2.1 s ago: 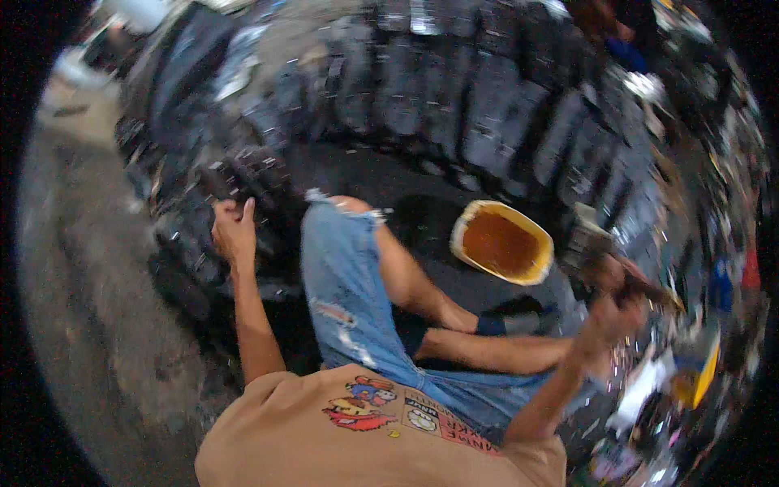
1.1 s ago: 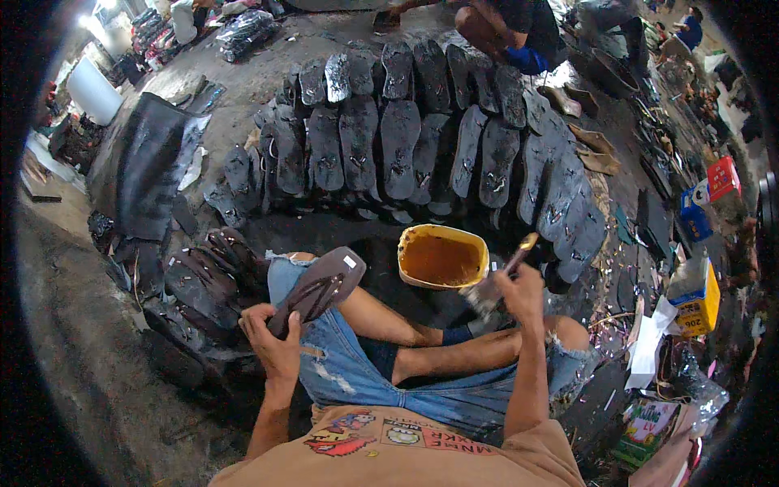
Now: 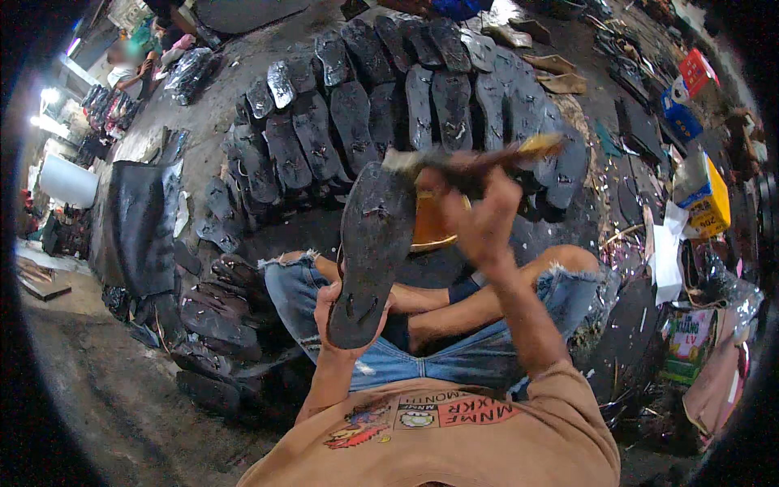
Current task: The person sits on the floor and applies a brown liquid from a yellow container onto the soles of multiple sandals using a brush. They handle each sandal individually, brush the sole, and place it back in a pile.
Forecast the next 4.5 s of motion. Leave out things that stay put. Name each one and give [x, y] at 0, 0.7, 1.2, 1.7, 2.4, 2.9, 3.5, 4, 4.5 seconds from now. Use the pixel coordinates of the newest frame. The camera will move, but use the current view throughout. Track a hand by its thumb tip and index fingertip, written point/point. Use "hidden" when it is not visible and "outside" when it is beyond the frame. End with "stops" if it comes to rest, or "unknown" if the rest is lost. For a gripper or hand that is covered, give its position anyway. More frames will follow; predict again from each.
wooden-handled glue brush: [469, 162] [447, 193] [466, 197] [543, 188] [547, 184] [462, 196] [497, 213] [507, 162] [387, 283]
dark flip-flop sandal: [371, 253] [390, 211] [382, 201] [387, 21] [344, 57] stops
dark flip-flop sandal: hidden hidden hidden hidden hidden [235, 305] [287, 276] [328, 252] [365, 243]
left hand: [334, 281]/[360, 265] [359, 237]/[369, 206] [360, 229]/[361, 195] [378, 16]/[380, 20] [213, 233]/[187, 231] [262, 293]/[248, 295] [279, 322]/[269, 304] [307, 283]/[319, 262] [326, 274]/[354, 256]
right hand: [418, 213]/[424, 200] [394, 263]/[397, 243] [416, 236]/[426, 227] [516, 185]/[527, 181] [535, 176]/[531, 186] [460, 202]/[467, 197] [488, 205]/[497, 205] [513, 156]/[507, 155] [386, 254]/[386, 241]

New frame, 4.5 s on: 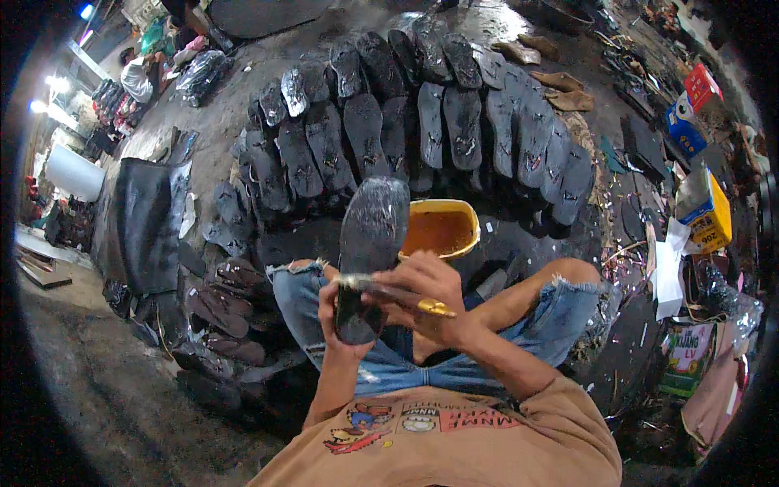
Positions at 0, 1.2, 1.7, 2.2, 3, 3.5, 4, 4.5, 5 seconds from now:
wooden-handled glue brush: [392, 295] [445, 262] [562, 190] [607, 233] [610, 240] [507, 206] [489, 205] [490, 225] [528, 177]
dark flip-flop sandal: [369, 256] [387, 211] [393, 169] [543, 70] [505, 80] stops
dark flip-flop sandal: hidden hidden hidden hidden hidden hidden [277, 267] [301, 287] [335, 257]
left hand: [331, 285]/[359, 268] [353, 240]/[364, 211] [359, 181]/[386, 159] [536, 64]/[530, 64] [513, 71]/[511, 59] [282, 299]/[276, 293] [293, 299]/[289, 292] [291, 335]/[281, 315] [327, 294]/[329, 273]
right hand: [391, 267]/[391, 254] [403, 277]/[411, 264] [526, 198]/[542, 187] [595, 218]/[593, 223] [605, 227]/[595, 236] [492, 208]/[501, 204] [479, 209]/[486, 209] [485, 224]/[494, 226] [513, 175]/[516, 166]

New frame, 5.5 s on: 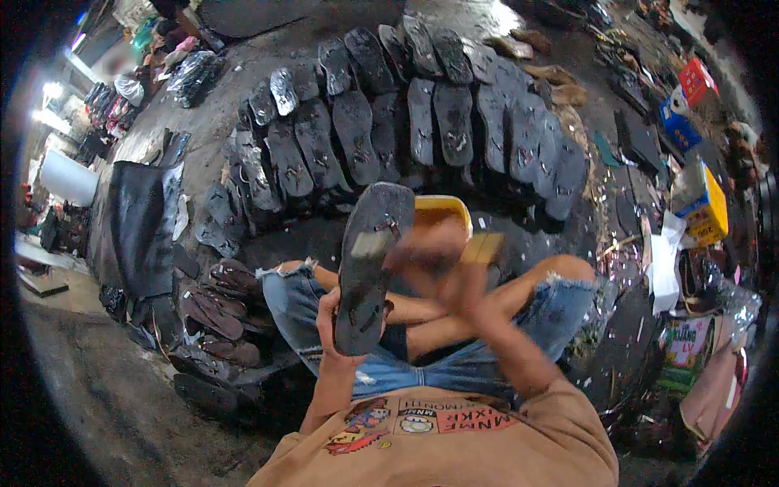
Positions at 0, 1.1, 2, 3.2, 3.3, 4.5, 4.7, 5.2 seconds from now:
wooden-handled glue brush: [426, 247] [428, 278] [614, 259] [519, 215] [503, 213] [509, 206] [504, 179] [433, 236]
dark flip-flop sandal: [371, 268] [388, 221] [525, 63] [500, 71] stops
dark flip-flop sandal: hidden hidden hidden [226, 326] [226, 326] [291, 262] [337, 260] [371, 270]
left hand: [330, 289]/[361, 276] [352, 240]/[373, 220] [507, 54]/[506, 58] [262, 340]/[248, 329] [264, 336]/[248, 327] [308, 303]/[289, 280] [312, 294]/[336, 275] [336, 295]/[371, 280]
right hand: [408, 251]/[408, 238] [416, 268]/[424, 254] [592, 238]/[603, 243] [525, 218]/[533, 210] [506, 217]/[515, 210] [520, 195]/[510, 193] [487, 186]/[485, 181] [405, 259]/[412, 240]

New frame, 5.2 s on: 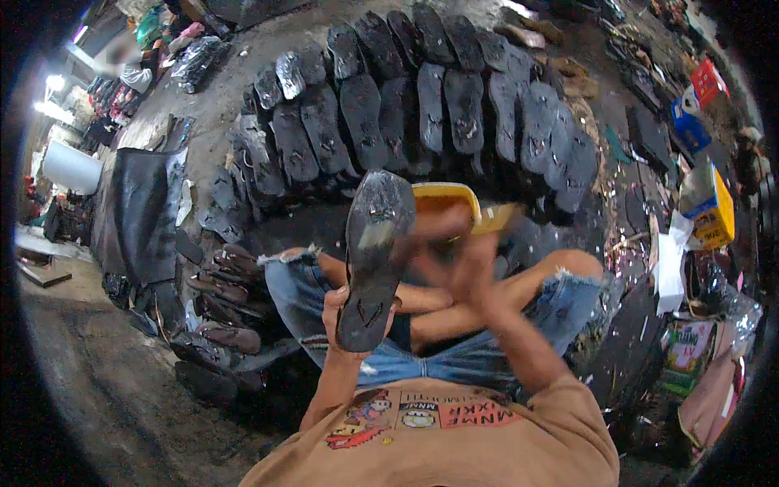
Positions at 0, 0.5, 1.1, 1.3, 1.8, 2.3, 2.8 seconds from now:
wooden-handled glue brush: [438, 225] [406, 312] [429, 280] [423, 302] [608, 221] [626, 260] [620, 253]
dark flip-flop sandal: [374, 259] [384, 223] [389, 203] [393, 197] [450, 27] [529, 55] [544, 62]
left hand: [338, 285]/[374, 269] [375, 270]/[372, 240] [363, 230]/[374, 199] [363, 228]/[381, 203] [415, 36]/[414, 31] [515, 50]/[514, 53] [308, 81]/[291, 60]
right hand: [409, 248]/[417, 229] [384, 290]/[393, 268] [398, 289]/[407, 265] [414, 271]/[423, 255] [571, 220]/[583, 219] [608, 241]/[618, 253] [604, 253]/[608, 253]

